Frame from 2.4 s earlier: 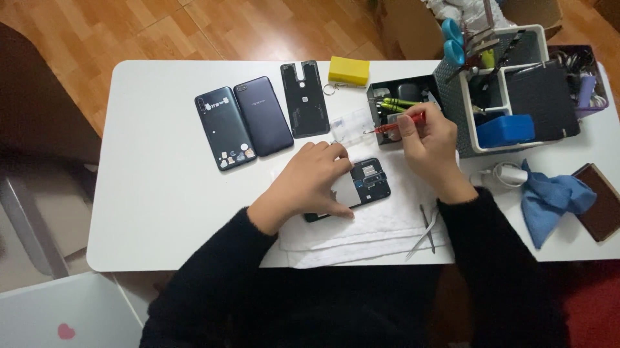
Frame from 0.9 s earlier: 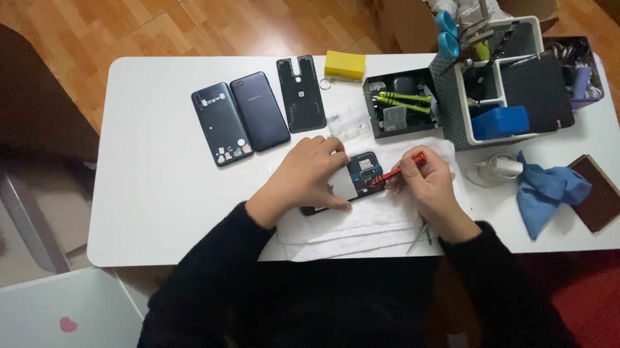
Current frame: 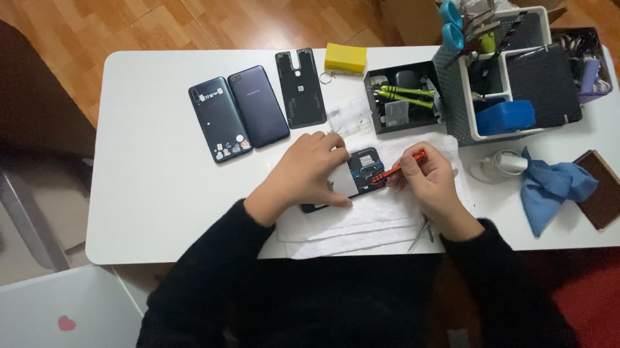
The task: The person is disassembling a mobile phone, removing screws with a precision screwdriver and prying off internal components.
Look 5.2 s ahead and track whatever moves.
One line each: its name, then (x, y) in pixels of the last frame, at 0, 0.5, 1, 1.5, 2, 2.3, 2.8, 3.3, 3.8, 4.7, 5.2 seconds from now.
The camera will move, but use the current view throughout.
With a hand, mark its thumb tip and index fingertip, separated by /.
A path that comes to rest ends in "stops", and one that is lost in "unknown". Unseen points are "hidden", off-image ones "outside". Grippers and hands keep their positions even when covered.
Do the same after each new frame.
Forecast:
left hand: (350, 204)/(342, 164) (349, 204)/(342, 164) (349, 209)/(355, 189) (354, 208)/(351, 194) (343, 198)/(344, 195) (344, 196)/(348, 193) stops

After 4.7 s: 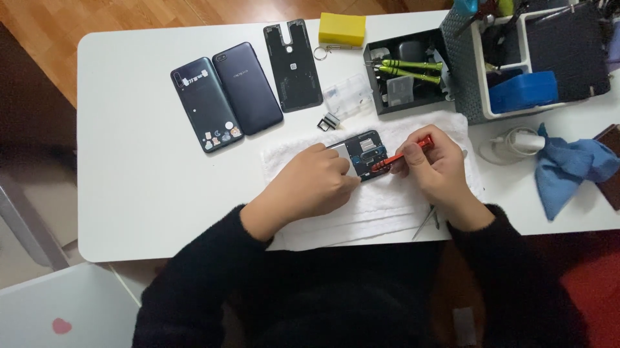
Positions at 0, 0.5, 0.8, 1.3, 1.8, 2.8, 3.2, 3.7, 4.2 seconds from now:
red precision screwdriver: (401, 156) (404, 155) (403, 154) (401, 155) (406, 153) (401, 156) (391, 173) hidden hidden
left hand: (344, 187)/(352, 184) (343, 185)/(351, 180) (344, 186)/(350, 181) (344, 188)/(350, 182) (345, 189)/(354, 181) (342, 184)/(346, 179) (343, 182)/(348, 177) (362, 179)/(371, 184) (376, 189)/(377, 186)
right hand: (405, 144)/(403, 151) (409, 142)/(408, 148) (409, 142)/(406, 149) (405, 143)/(404, 151) (412, 140)/(409, 147) (405, 145)/(405, 150) (383, 167)/(394, 172) (383, 164)/(380, 180) (379, 181)/(385, 185)

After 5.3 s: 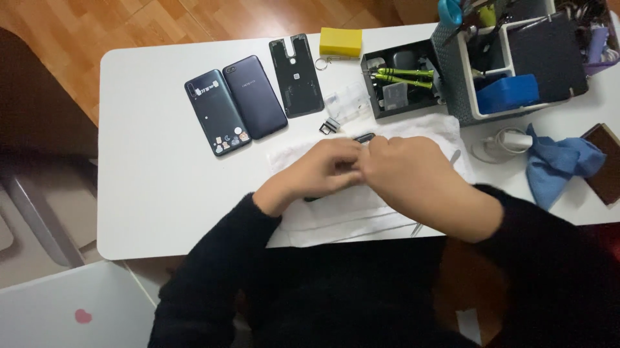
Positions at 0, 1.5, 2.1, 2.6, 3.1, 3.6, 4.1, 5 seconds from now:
red precision screwdriver: hidden (387, 103) (394, 100) (399, 100) (421, 145) (416, 151) stops
left hand: (366, 175)/(371, 176) (372, 182)/(370, 160) (369, 182)/(369, 161) (368, 181)/(368, 161) (347, 156)/(361, 145) (352, 161)/(361, 153) (355, 164)/(364, 158) (368, 172)/(371, 167)
right hand: (392, 161)/(389, 172) (379, 104)/(381, 100) (393, 95)/(392, 94) (401, 92)/(399, 95) (434, 133)/(422, 142) (422, 136)/(413, 148) (420, 137)/(412, 149) (427, 135)/(416, 147)

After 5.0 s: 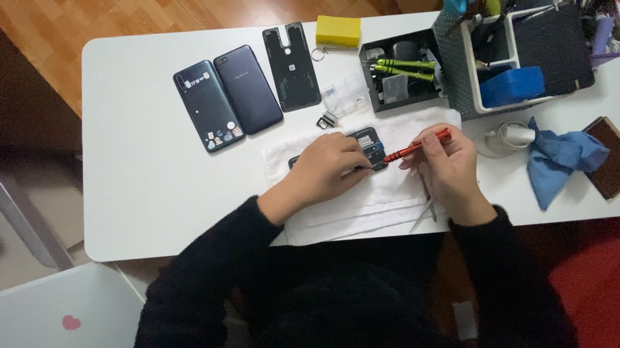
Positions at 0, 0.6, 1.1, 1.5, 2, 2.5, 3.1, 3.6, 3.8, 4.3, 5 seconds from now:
red precision screwdriver: (414, 147) (417, 148) (414, 149) (413, 149) (414, 148) (416, 150) (412, 151) (413, 152) (413, 152) (412, 152) (404, 162)
right hand: (425, 133)/(413, 144) (427, 134)/(415, 145) (424, 133)/(413, 144) (422, 135)/(411, 144) (422, 136)/(412, 145) (422, 136)/(415, 147) (417, 140)/(411, 148) (416, 142)/(411, 148) (415, 141)/(410, 149) (416, 143)/(410, 150) (389, 157)/(395, 158)

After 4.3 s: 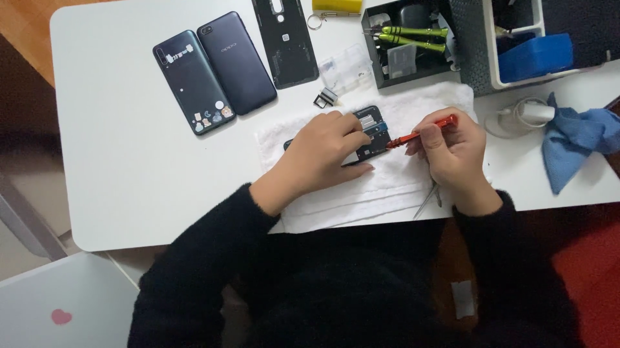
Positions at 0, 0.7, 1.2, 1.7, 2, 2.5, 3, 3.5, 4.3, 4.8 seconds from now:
red precision screwdriver: (419, 133) (411, 145) (397, 138) hidden hidden hidden hidden (436, 83) (444, 78) (476, 64)
opened phone with exposed internals: (338, 142) (339, 142) (336, 143) (333, 146) (332, 146) (333, 146) (331, 147) (342, 148) (341, 151) (359, 147)
left hand: (367, 165)/(366, 141) (370, 164)/(370, 144) (384, 151)/(393, 144) (375, 152)/(376, 151) (377, 150)/(379, 145) (380, 153)/(380, 147) (380, 151)/(379, 151) (366, 175)/(360, 108) (367, 161)/(346, 127) (357, 122)/(354, 122)
right hand: (424, 124)/(417, 131) (394, 140)/(400, 141) (374, 140)/(396, 139) (395, 137)/(398, 148) (415, 137)/(411, 160) (407, 134)/(406, 150) (374, 145)/(390, 138) (446, 38)/(440, 63) (464, 29)/(449, 51) (483, 24)/(454, 55)

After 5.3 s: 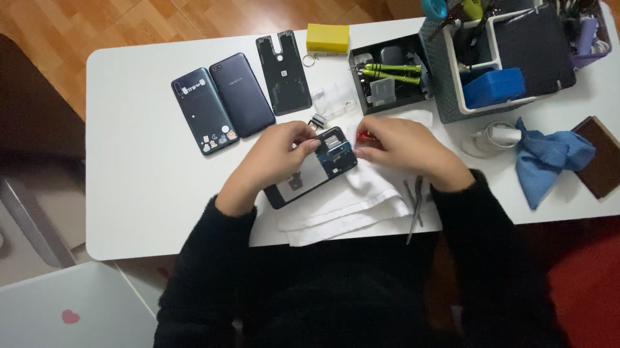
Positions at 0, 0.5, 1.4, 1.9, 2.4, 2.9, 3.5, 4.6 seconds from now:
red precision screwdriver: (366, 136) (364, 136) (374, 131) (361, 161) (362, 162) (356, 175) (372, 151) (405, 174)
opened phone with exposed internals: (310, 168) (291, 164) (302, 162) (291, 168) (289, 168) (298, 174) (310, 166) (337, 160)
left hand: (317, 142)/(316, 138) (294, 140)/(296, 136) (308, 124)/(308, 143) (302, 132)/(296, 155) (299, 133)/(294, 154) (308, 138)/(304, 156) (306, 130)/(308, 144) (322, 163)/(330, 153)
right hand: (359, 154)/(360, 137) (359, 152)/(363, 134) (337, 143)/(357, 154) (361, 167)/(346, 159) (345, 161)/(327, 144) (351, 167)/(332, 153) (356, 148)/(346, 128) (374, 141)/(355, 137)

